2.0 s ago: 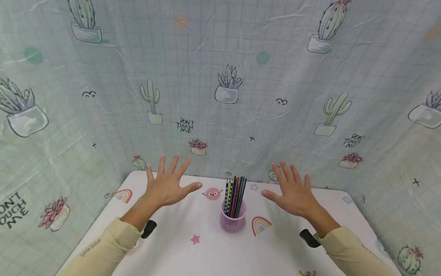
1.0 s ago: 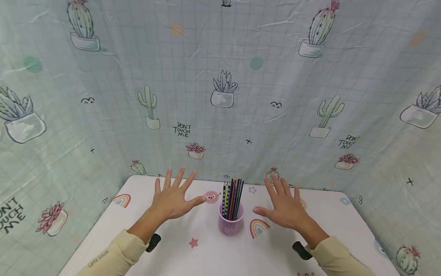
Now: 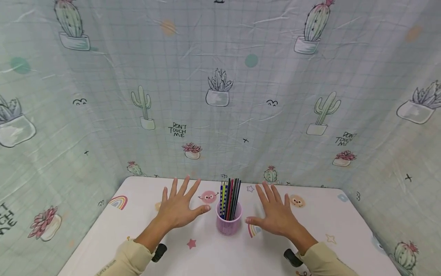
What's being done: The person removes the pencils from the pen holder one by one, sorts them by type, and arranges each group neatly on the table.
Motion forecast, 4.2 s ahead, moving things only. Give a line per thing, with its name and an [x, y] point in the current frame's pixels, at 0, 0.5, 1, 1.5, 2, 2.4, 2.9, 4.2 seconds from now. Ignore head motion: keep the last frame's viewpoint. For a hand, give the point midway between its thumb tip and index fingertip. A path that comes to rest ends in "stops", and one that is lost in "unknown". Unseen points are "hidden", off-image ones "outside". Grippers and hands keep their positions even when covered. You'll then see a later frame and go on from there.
blue pencil with white spots: [221, 202] [221, 202] [221, 202] [222, 203] [220, 201] [218, 194] [210, 185] [179, 211]
left hand: [202, 193] [212, 198] [215, 191] [222, 190] [220, 188] [216, 179] [206, 167] [178, 190]
right hand: [251, 202] [244, 207] [237, 210] [230, 212] stops

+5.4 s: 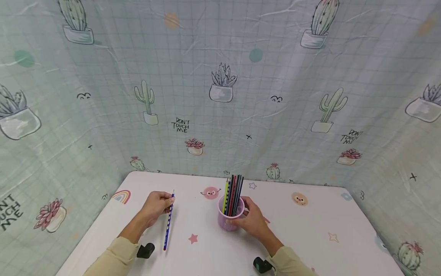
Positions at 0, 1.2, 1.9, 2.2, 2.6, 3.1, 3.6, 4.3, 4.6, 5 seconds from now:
blue pencil with white spots: [169, 222] [166, 230] stops
left hand: [172, 201] [170, 210] [169, 213] [168, 214] [168, 212] [181, 206] [204, 203] [223, 204] stops

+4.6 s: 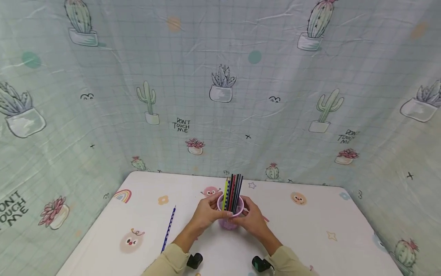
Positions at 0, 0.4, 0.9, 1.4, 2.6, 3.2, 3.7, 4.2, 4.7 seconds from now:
black and grey striped pencil: [238, 195] [238, 195] [238, 195] [238, 195] [241, 191] [256, 182] [268, 194] [274, 203] [276, 210]
right hand: [231, 208] [230, 208] [233, 208] [243, 196] [242, 175] [260, 163] [267, 171] [269, 177] [270, 185]

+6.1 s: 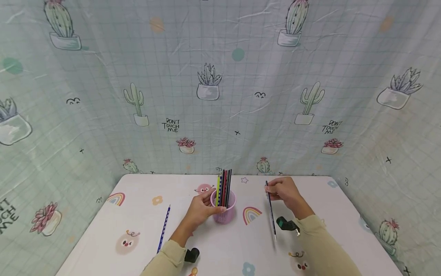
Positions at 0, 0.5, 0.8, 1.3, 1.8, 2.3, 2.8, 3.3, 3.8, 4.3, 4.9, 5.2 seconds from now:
black and grey striped pencil: [271, 210] [274, 216] [274, 218] [273, 222] [272, 224] stops
right hand: [264, 188] [265, 193] [266, 197] [265, 199] [265, 203] [265, 204] [265, 208] [267, 208] [257, 201] [230, 201] [221, 203] [222, 204]

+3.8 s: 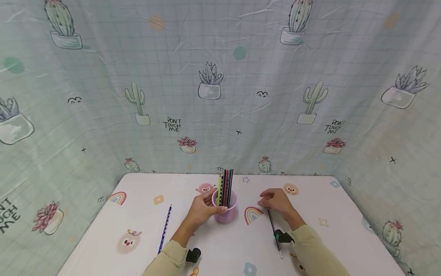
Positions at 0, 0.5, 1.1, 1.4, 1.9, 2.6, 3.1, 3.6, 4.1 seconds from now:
neon yellow pencil: [219, 192] [219, 192] [219, 192] [219, 192] [220, 193] [208, 171] [187, 183] [170, 199] [158, 209]
left hand: [220, 198] [220, 198] [219, 197] [218, 194] [220, 179] [203, 154] [184, 164] [169, 179] [159, 190]
right hand: [259, 201] [232, 201] [223, 203] stops

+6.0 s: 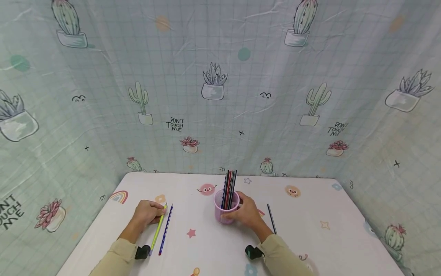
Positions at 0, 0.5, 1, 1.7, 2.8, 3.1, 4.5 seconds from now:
left hand: [163, 211] [164, 212] [164, 213] [181, 201] [223, 199] stops
right hand: [225, 205] [225, 205] [225, 205] [224, 205] [225, 204] [225, 204] [231, 179]

